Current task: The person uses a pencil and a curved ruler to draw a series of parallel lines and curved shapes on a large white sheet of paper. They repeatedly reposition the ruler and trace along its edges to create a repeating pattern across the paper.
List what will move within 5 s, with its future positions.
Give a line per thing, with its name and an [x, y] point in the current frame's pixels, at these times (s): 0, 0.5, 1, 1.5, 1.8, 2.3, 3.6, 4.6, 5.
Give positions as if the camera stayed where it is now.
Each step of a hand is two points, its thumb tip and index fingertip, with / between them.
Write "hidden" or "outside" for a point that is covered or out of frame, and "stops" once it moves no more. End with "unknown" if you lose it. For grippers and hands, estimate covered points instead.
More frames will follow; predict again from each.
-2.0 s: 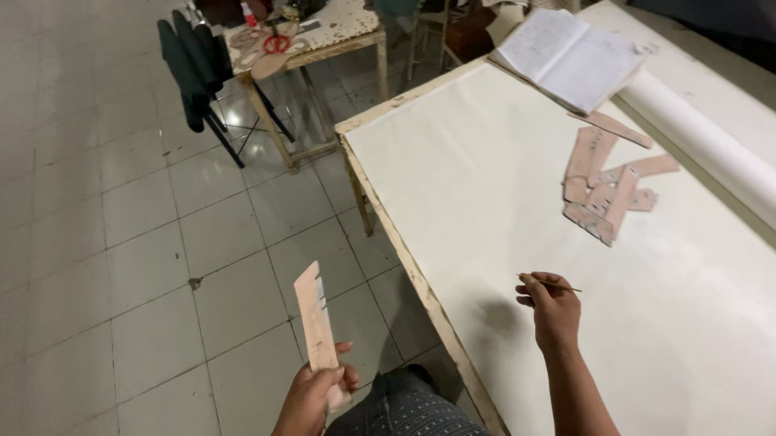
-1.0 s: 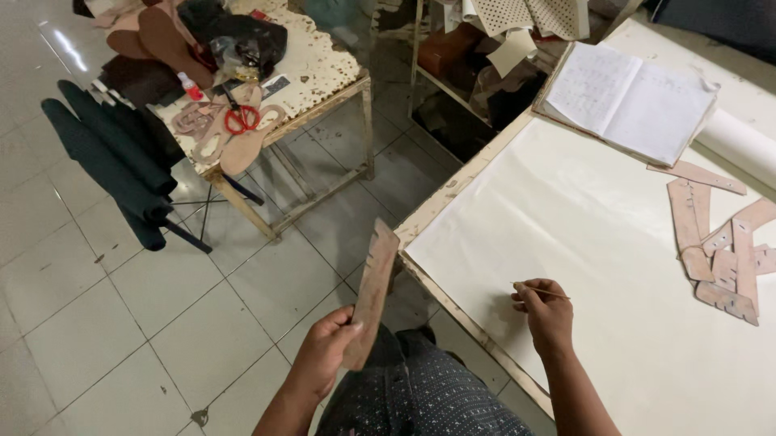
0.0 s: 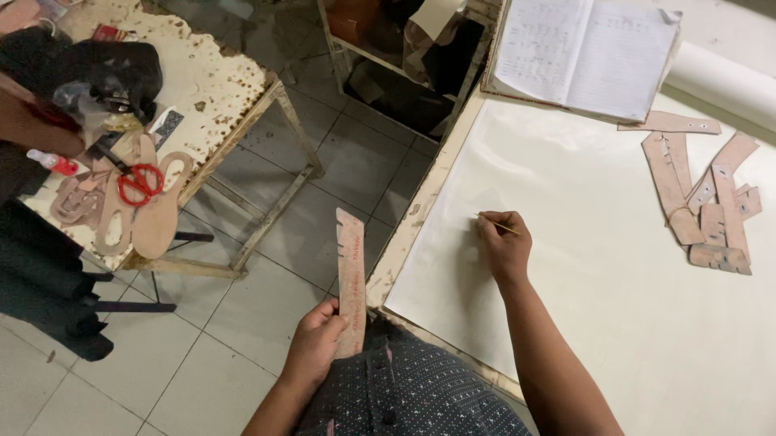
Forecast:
notched brown curved ruler template: [352, 282] [339, 281] [345, 278] [346, 277] [357, 286] [357, 287] [397, 288] [411, 288] [422, 279]
thin yellow pencil: [497, 224] [493, 211] [516, 230] [495, 340] [475, 356] [541, 327] [562, 386] [638, 336] [649, 274]
left hand: [345, 316]/[357, 309] [333, 315]/[347, 306] [333, 310]/[345, 306] [333, 312]/[344, 307] [341, 319]/[352, 316] [344, 322]/[353, 320] [380, 317]/[390, 315] [403, 314]/[412, 312] [419, 304]/[425, 301]
right hand: [481, 217]/[485, 216] [476, 201]/[482, 206] [499, 216]/[505, 220] [476, 333]/[480, 332] [456, 348]/[462, 347] [518, 312]/[523, 314] [543, 373]/[544, 374] [621, 320]/[625, 321] [636, 264]/[637, 264]

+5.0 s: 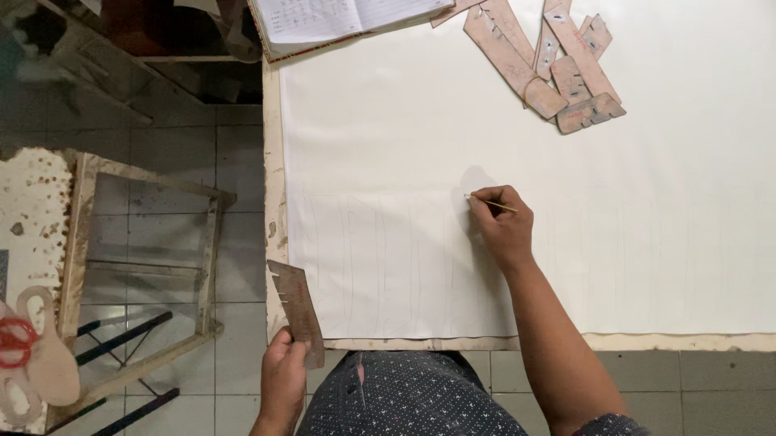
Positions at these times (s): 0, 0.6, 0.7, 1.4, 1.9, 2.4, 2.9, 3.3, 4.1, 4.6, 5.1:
notched brown curved ruler template: [299, 314] [314, 313] [315, 317] [312, 333] [314, 323] [390, 287] [439, 295] [465, 290] [518, 288] [521, 291] [524, 296]
thin yellow pencil: [491, 203] [561, 303] [557, 336] [585, 371] [629, 215] [638, 206] [641, 210] [648, 211] [629, 196] [693, 291] [668, 358]
left hand: [305, 340]/[314, 331] [319, 343]/[326, 335] [318, 348]/[326, 339] [314, 367]/[322, 356] [327, 346]/[331, 332] [386, 326]/[367, 302] [429, 333]/[413, 304] [456, 328]/[440, 299] [496, 315]/[500, 285] [497, 320]/[500, 291] [500, 326]/[501, 294]
right hand: [475, 200]/[479, 198] [538, 296]/[542, 294] [534, 328]/[536, 326] [558, 360]/[561, 358] [609, 211]/[610, 207] [616, 199]/[618, 196] [621, 204]/[622, 200] [625, 206]/[627, 203] [612, 194]/[613, 192] [663, 283]/[665, 284] [644, 352]/[644, 348]

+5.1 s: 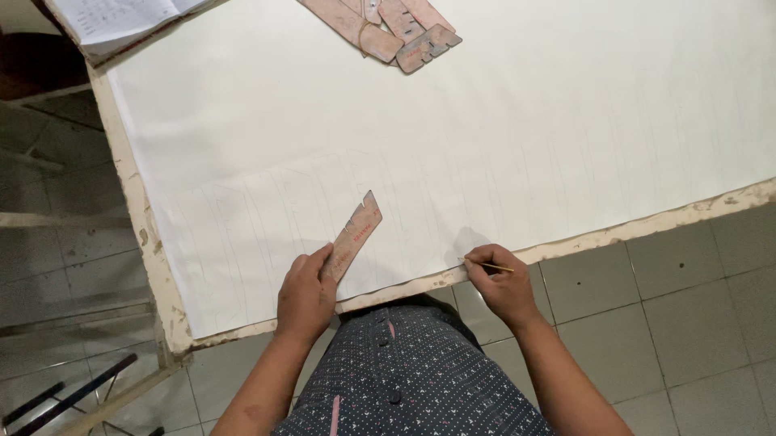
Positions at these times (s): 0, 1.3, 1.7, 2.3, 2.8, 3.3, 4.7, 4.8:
notched brown curved ruler template: [348, 242] [415, 194] [418, 204] [418, 210] [433, 179] [436, 175] [438, 188] [440, 188]
thin yellow pencil: [489, 265] [533, 121] [570, 234] [592, 234] [612, 68] [604, 60] [668, 212] [666, 210]
left hand: [326, 274]/[328, 246] [392, 214]/[396, 192] [392, 225]/[397, 202] [393, 232]/[394, 211] [421, 198]/[411, 187] [424, 193]/[411, 180] [428, 206]/[417, 195] [429, 206]/[418, 194]
right hand: [469, 265]/[470, 262] [509, 119]/[513, 120] [547, 231]/[549, 229] [566, 229]/[572, 228] [593, 68]/[593, 64] [589, 61]/[588, 56] [645, 209]/[649, 206] [642, 209]/[647, 205]

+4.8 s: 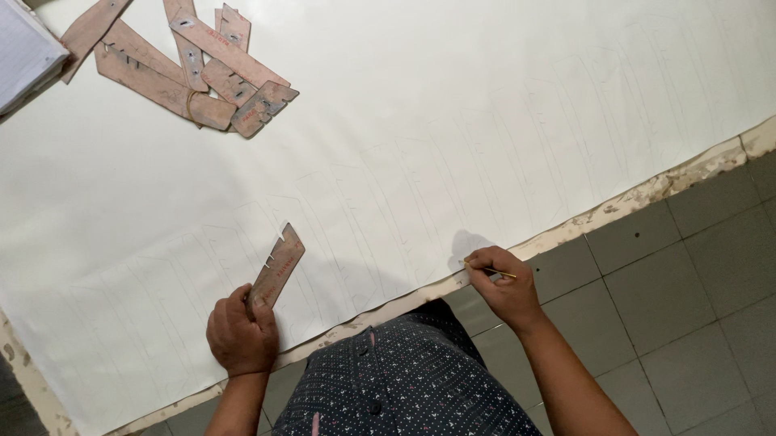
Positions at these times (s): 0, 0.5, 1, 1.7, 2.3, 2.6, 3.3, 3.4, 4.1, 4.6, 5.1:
notched brown curved ruler template: [273, 277] [270, 273] [272, 271] [273, 276] [273, 281] [276, 283] [363, 233] stops
thin yellow pencil: [490, 270] [480, 119] [474, 113] [568, 232] [564, 242] [593, 231] [563, 64] [559, 64] [662, 160] [646, 196] [683, 145]
left hand: [259, 302]/[248, 290] [258, 295]/[246, 283] [257, 290]/[246, 281] [263, 297]/[251, 286] [261, 301]/[248, 291] [262, 302]/[252, 293] [360, 253]/[345, 246] [360, 251]/[345, 244] [364, 255]/[348, 247] stops
right hand: [469, 271]/[472, 266] [460, 120]/[463, 115] [455, 112]/[455, 111] [543, 227]/[547, 223] [538, 239]/[540, 236] [563, 224]/[568, 219] [544, 67]/[546, 65] [543, 67]/[544, 66] [633, 160]/[635, 156] [625, 196]/[625, 191] [652, 144]/[654, 140]

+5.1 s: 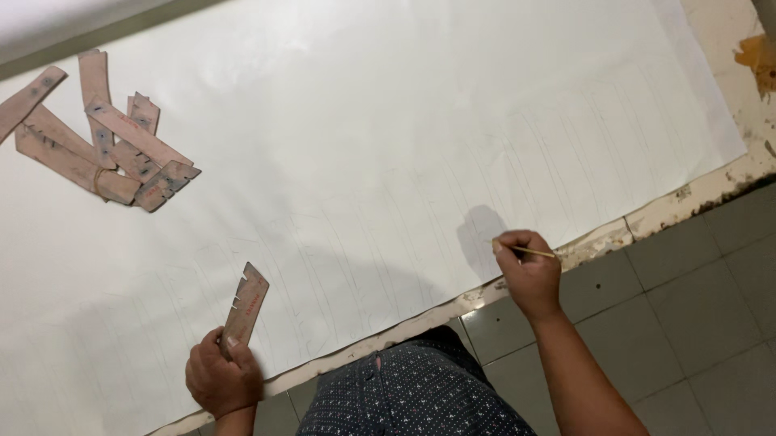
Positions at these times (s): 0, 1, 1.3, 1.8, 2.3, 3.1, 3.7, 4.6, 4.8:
thin yellow pencil: [524, 249] [507, 151] [578, 235] [574, 259] [590, 224] [550, 118] stops
left hand: [232, 342]/[220, 334] [235, 335]/[220, 327] [237, 338]/[226, 334] [240, 340]/[228, 337] [239, 337]/[228, 335] [234, 316]/[217, 317] [231, 326]/[220, 321] stops
right hand: [497, 246]/[501, 242] [485, 150]/[488, 148] [555, 232]/[558, 229] [553, 257]/[554, 253] [563, 219]/[568, 214] [529, 114]/[534, 113] stops

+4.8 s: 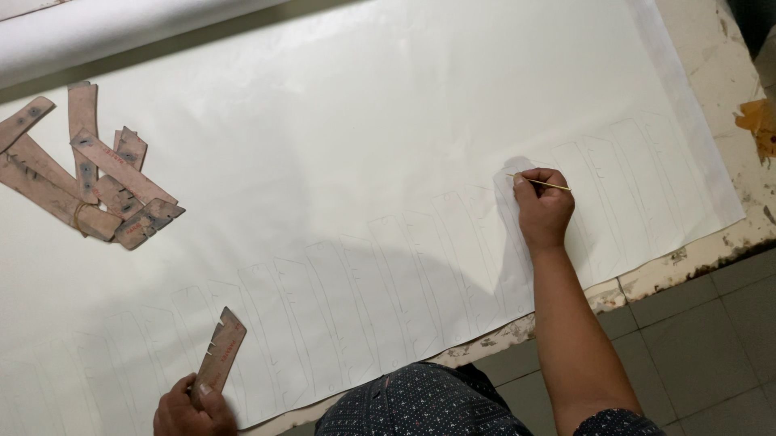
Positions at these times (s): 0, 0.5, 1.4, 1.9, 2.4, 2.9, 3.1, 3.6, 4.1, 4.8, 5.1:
notched brown curved ruler template: [217, 365] [218, 363] [221, 359] [223, 350] [221, 352] [221, 353] [212, 349] [343, 282] [341, 289] stops
thin yellow pencil: [540, 183] [540, 184] [541, 184] [547, 195] [543, 180] [560, 183] [602, 224] [553, 304] [423, 288] [373, 327] [371, 341]
left hand: [200, 386]/[189, 378] [201, 385]/[188, 379] [203, 391]/[192, 383] [201, 392]/[189, 385] [202, 392]/[188, 383] [202, 389]/[189, 382] [203, 388]/[188, 381] [320, 334]/[311, 316] outside outside [48, 432]/[38, 410]
right hand: [519, 177]/[525, 177] [519, 178]/[525, 177] [518, 176]/[524, 174] [525, 189]/[529, 187] [520, 174]/[525, 174] [536, 178]/[541, 177] [582, 215]/[586, 213] [549, 296]/[529, 299] [404, 296]/[410, 263] [350, 331]/[372, 301] [354, 346]/[366, 320]

